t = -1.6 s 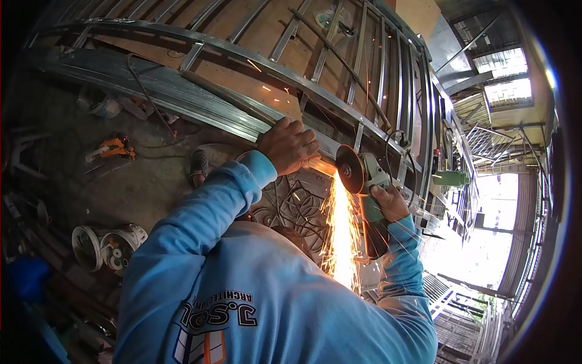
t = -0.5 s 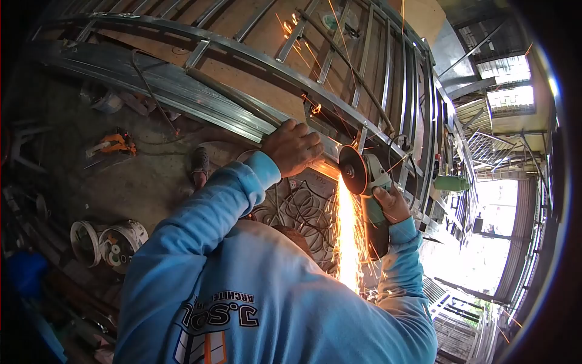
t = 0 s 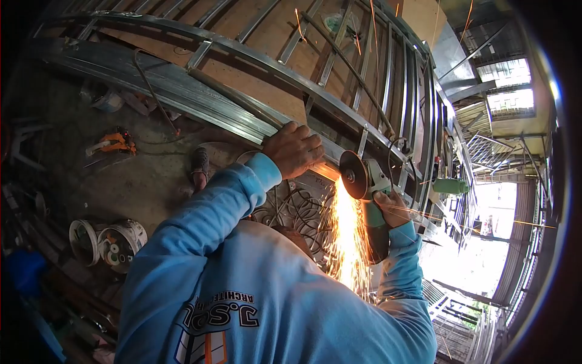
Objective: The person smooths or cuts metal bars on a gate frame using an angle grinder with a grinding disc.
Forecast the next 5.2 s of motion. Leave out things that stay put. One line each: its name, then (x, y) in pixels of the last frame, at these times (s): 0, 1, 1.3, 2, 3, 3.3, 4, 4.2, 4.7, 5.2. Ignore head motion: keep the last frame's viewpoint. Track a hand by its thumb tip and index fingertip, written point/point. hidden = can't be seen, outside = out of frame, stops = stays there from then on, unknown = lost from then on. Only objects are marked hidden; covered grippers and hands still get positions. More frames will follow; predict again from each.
green angle grinder: (372, 199) (371, 198) (371, 199) (380, 234) (369, 213) (368, 209) stops
long brownish metal rod: (260, 114) (261, 114) (262, 115) (291, 134) (269, 118) (268, 117) stops
right hand: (378, 192)/(370, 185) (374, 193)/(370, 184) (373, 194)/(373, 185) (391, 236)/(385, 214) (375, 210)/(373, 194) (374, 206)/(371, 192) (373, 203)/(370, 189) (372, 200)/(369, 187) (373, 197)/(367, 184) (371, 200)/(369, 191)

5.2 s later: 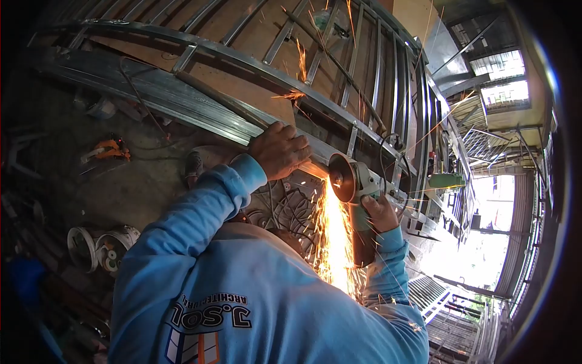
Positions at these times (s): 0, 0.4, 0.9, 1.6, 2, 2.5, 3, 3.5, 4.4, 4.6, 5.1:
green angle grinder: (358, 204) (358, 204) (359, 204) (359, 205) (359, 200) (359, 199) (360, 198) (359, 200) (396, 250) (394, 249) (384, 250)
long brownish metal rod: (249, 117) (249, 117) (249, 117) (249, 117) (249, 117) (249, 118) (248, 118) (249, 118) (252, 112) (252, 111) (266, 128)
left hand: (303, 162)/(308, 151) (302, 161)/(308, 151) (302, 162)/(307, 151) (302, 162)/(308, 150) (302, 162)/(308, 150) (303, 161)/(308, 150) (303, 161)/(307, 151) (303, 161)/(309, 151) (310, 150)/(306, 139) (313, 148)/(310, 138) (334, 168)/(332, 149)
right hand: (362, 198)/(360, 189) (362, 199)/(358, 190) (362, 199)/(362, 189) (364, 197)/(359, 188) (363, 194)/(358, 184) (365, 192)/(359, 179) (365, 191)/(358, 182) (365, 194)/(357, 187) (416, 264)/(397, 233) (413, 265)/(392, 234) (407, 260)/(385, 228)

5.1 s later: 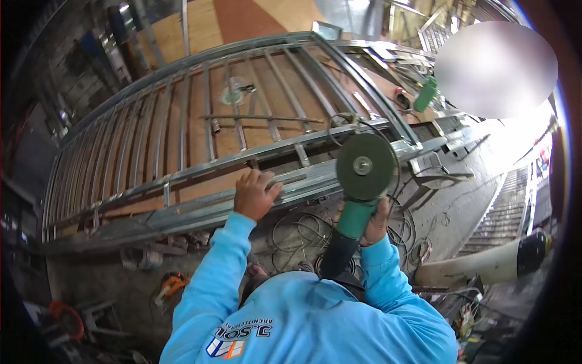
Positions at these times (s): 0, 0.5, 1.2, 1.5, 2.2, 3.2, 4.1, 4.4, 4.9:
green angle grinder: (357, 207) (270, 203) (194, 224) (193, 217) (213, 232) (162, 138) (161, 159) (163, 158) (157, 154)
small dark marker pen: hidden hidden hidden hidden hidden (367, 189) (314, 231) (306, 238) (338, 288)
left hand: (281, 187)/(272, 177) (288, 244)/(288, 228) (203, 245)/(210, 234) (204, 242)/(212, 235) (226, 257)/(227, 261) (169, 154)/(162, 157) (151, 177)/(152, 168) (155, 177)/(152, 168) (144, 170)/(149, 150)
right hand: (387, 197)/(345, 192) (289, 201)/(280, 179) (347, 124)/(346, 118) (346, 124)/(349, 124) (341, 111)/(344, 111) (366, 202)/(369, 187) (308, 234)/(315, 224) (299, 242)/(307, 232) (329, 292)/(338, 284)

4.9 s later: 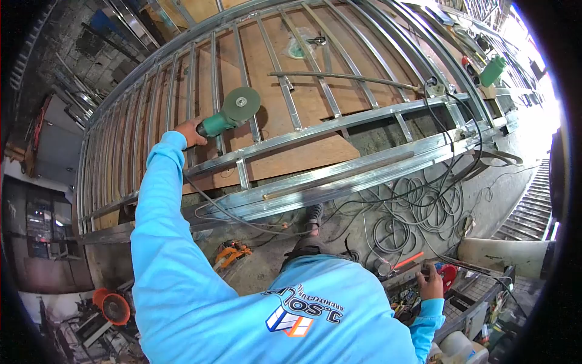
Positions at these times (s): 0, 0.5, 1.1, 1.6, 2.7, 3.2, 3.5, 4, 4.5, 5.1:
long brownish metal rod: (341, 175) (341, 175) (341, 175) (341, 175) (341, 175) (341, 175) (341, 175) (338, 166) (331, 125) (334, 124)
short cut piece of metal rod: hidden hidden hidden hidden hidden (417, 233) (432, 174) (432, 133) (412, 117) (401, 116)
small dark marker pen: (426, 270) (413, 263) (413, 261) (365, 251) hidden hidden hidden hidden hidden hidden
left hand: (204, 144)/(206, 119) (210, 143)/(211, 119) (193, 137)/(194, 113) (371, 259)/(365, 252) (365, 225)/(363, 223) (420, 238)/(418, 229) (405, 189)/(404, 173) (347, 165)/(339, 158) (340, 130)/(337, 120) (341, 122)/(337, 116)
right hand: (418, 274)/(425, 266) (407, 266)/(415, 257) (406, 264)/(415, 257) (382, 274)/(383, 273) (364, 285)/(362, 297) (420, 231)/(415, 229) (428, 182)/(429, 181) (431, 148)/(433, 144) (416, 131)/(417, 131) (406, 129)/(407, 127)

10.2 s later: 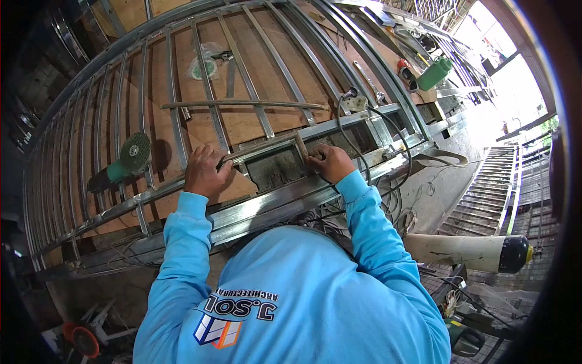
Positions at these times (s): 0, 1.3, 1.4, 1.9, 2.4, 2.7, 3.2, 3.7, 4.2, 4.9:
long brownish metal rod: (226, 158) (225, 157) (226, 158) (226, 157) (225, 158) (225, 158) (226, 158) (229, 159) (244, 173) (303, 153)
small dark marker pen: (220, 163) (220, 163) (220, 164) (220, 163) (219, 164) (219, 163) (219, 163) (222, 161) (226, 170) (403, 203)
left hand: (228, 163)/(223, 154) (228, 163)/(224, 155) (228, 164)/(224, 154) (229, 163)/(226, 154) (229, 164)/(224, 154) (228, 164)/(222, 154) (229, 165)/(223, 154) (230, 165)/(223, 152) (235, 162)/(234, 150) (406, 208)/(419, 194)
right hand: (309, 160)/(314, 152) (307, 163)/(312, 152) (308, 163)/(311, 153) (308, 163)/(310, 154) (307, 162)/(311, 154) (306, 162)/(310, 153) (307, 160)/(311, 153) (313, 153)/(317, 150) (361, 210)/(364, 193) (405, 256)/(405, 251)

